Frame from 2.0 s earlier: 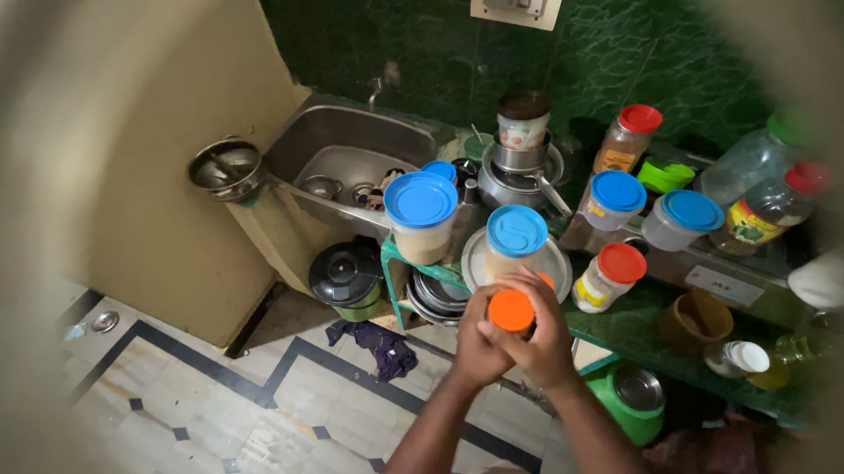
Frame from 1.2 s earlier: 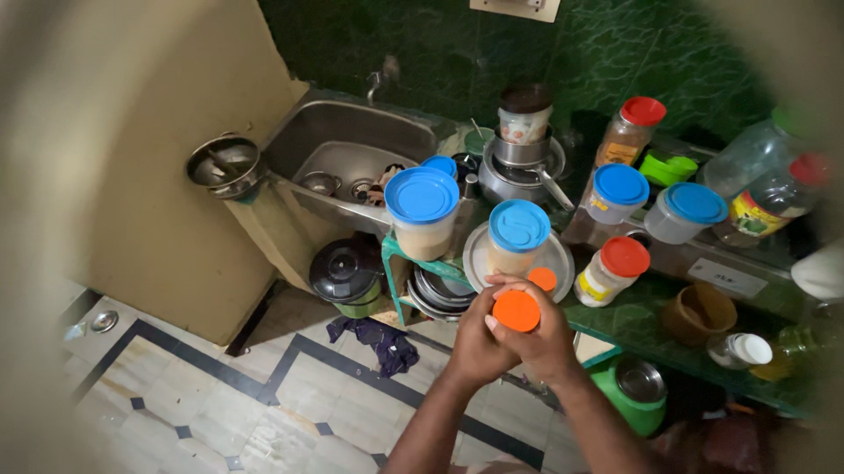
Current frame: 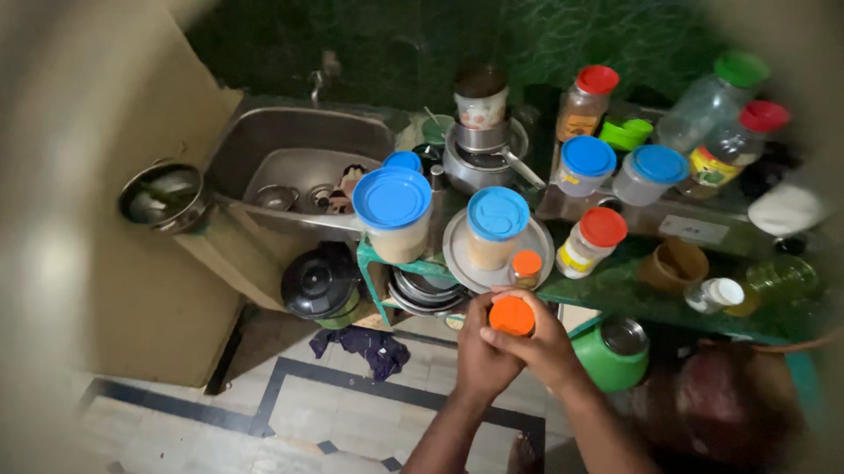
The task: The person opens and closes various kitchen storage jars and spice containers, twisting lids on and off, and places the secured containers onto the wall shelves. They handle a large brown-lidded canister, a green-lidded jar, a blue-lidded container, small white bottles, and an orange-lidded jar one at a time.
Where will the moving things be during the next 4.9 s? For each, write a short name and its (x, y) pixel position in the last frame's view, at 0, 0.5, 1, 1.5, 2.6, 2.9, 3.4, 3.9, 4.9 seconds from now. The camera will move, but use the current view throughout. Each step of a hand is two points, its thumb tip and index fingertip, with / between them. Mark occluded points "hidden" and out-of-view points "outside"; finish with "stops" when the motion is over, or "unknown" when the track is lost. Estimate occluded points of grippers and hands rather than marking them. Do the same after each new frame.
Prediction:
clear jar with orange lid: (510, 320) (559, 316) outside outside outside outside outside outside outside
left hand: (527, 330)/(497, 294) (563, 345)/(550, 285) (843, 372)/outside outside outside outside outside outside outside
right hand: (486, 331)/(497, 294) (576, 339)/(582, 295) outside outside outside outside outside outside outside

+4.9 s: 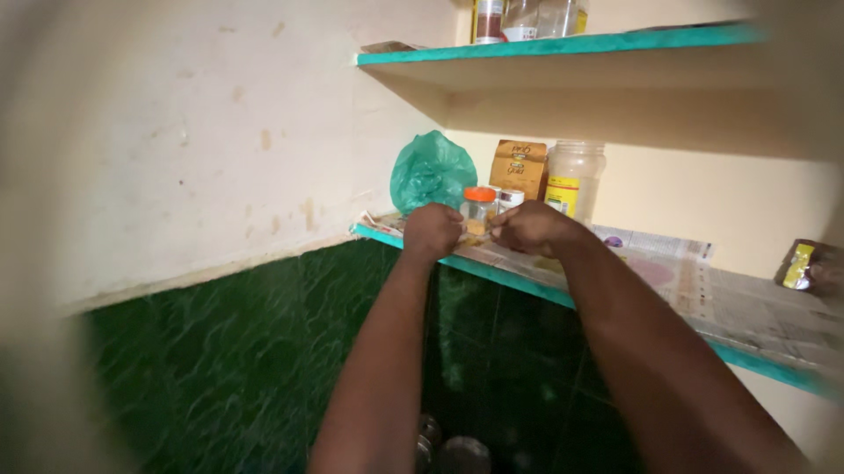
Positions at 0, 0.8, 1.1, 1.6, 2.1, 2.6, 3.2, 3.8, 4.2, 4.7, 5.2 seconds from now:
clear jar with orange lid: (477, 213) (592, 290) outside hidden hidden hidden hidden hidden hidden hidden hidden
left hand: (462, 229)/(461, 223) (503, 233)/(492, 254) outside unknown
right hand: (495, 236)/(492, 237) (520, 216)/(484, 234) outside unknown

